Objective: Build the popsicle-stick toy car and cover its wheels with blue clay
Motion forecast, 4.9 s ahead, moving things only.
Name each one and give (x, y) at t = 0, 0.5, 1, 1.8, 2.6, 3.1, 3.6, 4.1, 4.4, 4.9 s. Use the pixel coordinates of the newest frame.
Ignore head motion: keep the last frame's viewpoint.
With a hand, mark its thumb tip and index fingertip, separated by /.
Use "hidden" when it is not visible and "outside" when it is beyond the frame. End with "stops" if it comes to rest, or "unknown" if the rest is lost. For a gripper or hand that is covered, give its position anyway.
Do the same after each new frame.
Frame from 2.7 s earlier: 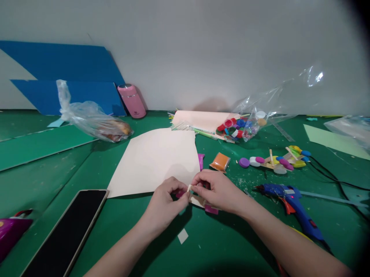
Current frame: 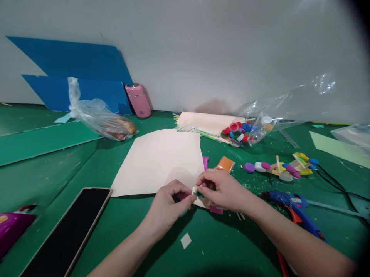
popsicle-stick toy car with pink wheels: (202, 203) (207, 212) (208, 213) (212, 213) stops
left hand: (195, 196)/(196, 199) (195, 197)/(198, 200) (196, 194)/(199, 200) (203, 191)/(205, 200) (203, 193)/(202, 196) (202, 192)/(201, 199) (203, 192)/(202, 194) (203, 191)/(204, 193) (204, 191)/(206, 193) (205, 191)/(208, 192)
right hand: (201, 187)/(198, 190) (200, 193)/(199, 197) (204, 192)/(203, 195) (207, 191)/(208, 195) (208, 189)/(207, 192) (213, 185)/(208, 177) (205, 186)/(205, 176) (204, 187)/(205, 175) (204, 186)/(205, 174) (206, 188)/(205, 169)

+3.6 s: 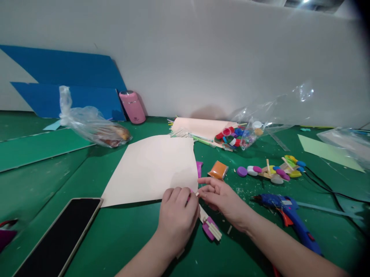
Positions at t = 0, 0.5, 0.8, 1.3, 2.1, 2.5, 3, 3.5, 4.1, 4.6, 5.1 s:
popsicle-stick toy car with pink wheels: (205, 219) (205, 218) (204, 217) (204, 217) (204, 220) (205, 219) (205, 220) (204, 220) (205, 220) (207, 222) (211, 225)
left hand: (196, 198)/(195, 201) (195, 198)/(197, 199) (197, 198)/(199, 199) (198, 197)/(201, 198) (198, 197)/(202, 200) (199, 198)/(204, 197) (199, 198)/(205, 195) (199, 196)/(203, 200) (200, 197)/(204, 199) (202, 198)/(207, 196) (203, 199)/(209, 196)
right hand: (197, 192)/(198, 183) (196, 193)/(198, 181) (196, 193)/(198, 180) (198, 194)/(198, 175) (201, 195)/(199, 174) (202, 195)/(200, 173) (203, 195)/(201, 172) (203, 196)/(202, 171) (205, 193)/(203, 174) (268, 201)/(266, 186) (298, 229)/(297, 218)

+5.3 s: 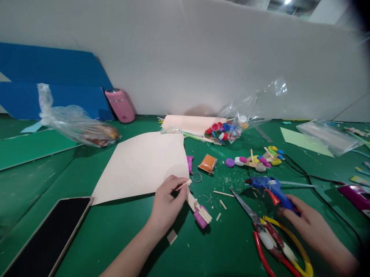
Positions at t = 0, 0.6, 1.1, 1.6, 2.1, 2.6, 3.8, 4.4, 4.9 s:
popsicle-stick toy car with pink wheels: (197, 209) (188, 208) (182, 210) (176, 206) (176, 206) (178, 207) stops
blue hot glue gun: (271, 189) (232, 184) (229, 185) (232, 186) (226, 185) (228, 184) (230, 183) (230, 188) (232, 188)
left hand: (187, 185)/(192, 183) (184, 185)/(187, 182) (187, 187)/(187, 185) (183, 187)/(184, 185) stops
right hand: (278, 206)/(276, 200) (236, 201)/(234, 187) (234, 204)/(233, 196) (236, 203)/(232, 189) (231, 203)/(225, 185) (233, 202)/(227, 190) (233, 202)/(229, 192) (233, 207)/(228, 194) (235, 207)/(229, 195)

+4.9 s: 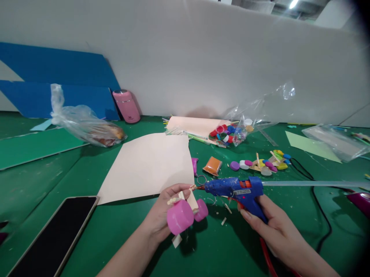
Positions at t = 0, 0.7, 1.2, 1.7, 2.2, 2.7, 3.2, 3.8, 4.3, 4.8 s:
popsicle-stick toy car with pink wheels: (186, 212) (198, 218) (206, 224) (203, 223) (206, 229) (206, 234) (201, 233) (184, 236) (186, 229) (199, 229)
blue hot glue gun: (242, 192) (268, 182) (267, 187) (271, 190) stops
left hand: (191, 191)/(191, 188) (195, 192)/(196, 189) (196, 199)/(206, 193) (194, 208)/(206, 194) (196, 203)/(208, 196) (199, 202)/(206, 201) (200, 201)/(205, 199) (200, 211)/(205, 195) (197, 198)/(198, 190) (197, 202)/(205, 199)
right hand: (244, 211)/(237, 199) (272, 198)/(270, 192) (265, 193)/(266, 184) (203, 198)/(205, 187) (205, 196)/(209, 187) (209, 199)/(209, 194) (207, 198)/(209, 195) (209, 210)/(212, 199) (223, 185)/(222, 194) (215, 193)/(211, 188)

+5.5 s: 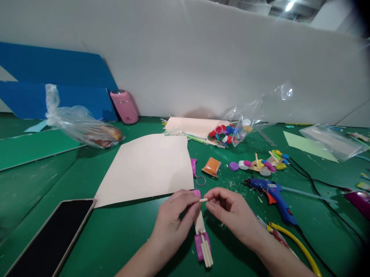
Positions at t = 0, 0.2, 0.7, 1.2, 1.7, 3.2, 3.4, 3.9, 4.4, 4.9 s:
left hand: (197, 204)/(205, 202) (198, 204)/(204, 205) (196, 201)/(202, 202) (196, 204)/(203, 202) (197, 203)/(203, 204) (193, 199)/(198, 198) (193, 200)/(199, 199) (193, 201)/(199, 201) (195, 203)/(201, 202) (199, 201)/(203, 203)
right hand: (205, 203)/(206, 203) (205, 205)/(206, 198) (222, 186)/(227, 204) (202, 195)/(206, 206) (202, 195)/(204, 205) (201, 198)/(202, 200) (200, 197)/(199, 200) (200, 196)/(200, 199) (202, 195)/(202, 199) (203, 196)/(202, 201)

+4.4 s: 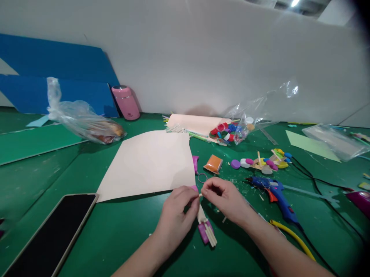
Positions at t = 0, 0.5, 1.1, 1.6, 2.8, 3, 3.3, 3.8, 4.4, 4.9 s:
left hand: (197, 199)/(203, 198) (201, 198)/(205, 200) (201, 197)/(205, 199) (200, 199)/(204, 198) (202, 200)/(206, 202) (201, 199)/(204, 205) (201, 199)/(203, 207) (200, 199)/(202, 208) (199, 199)/(202, 208) (199, 199)/(203, 202)
right hand: (204, 191)/(204, 195) (205, 192)/(204, 197) (213, 191)/(215, 195) (207, 197)/(203, 194) (205, 196)/(204, 193) (207, 188)/(204, 191) (205, 188)/(209, 201) (201, 193)/(204, 200) (200, 194)/(203, 198) (201, 193)/(204, 196)

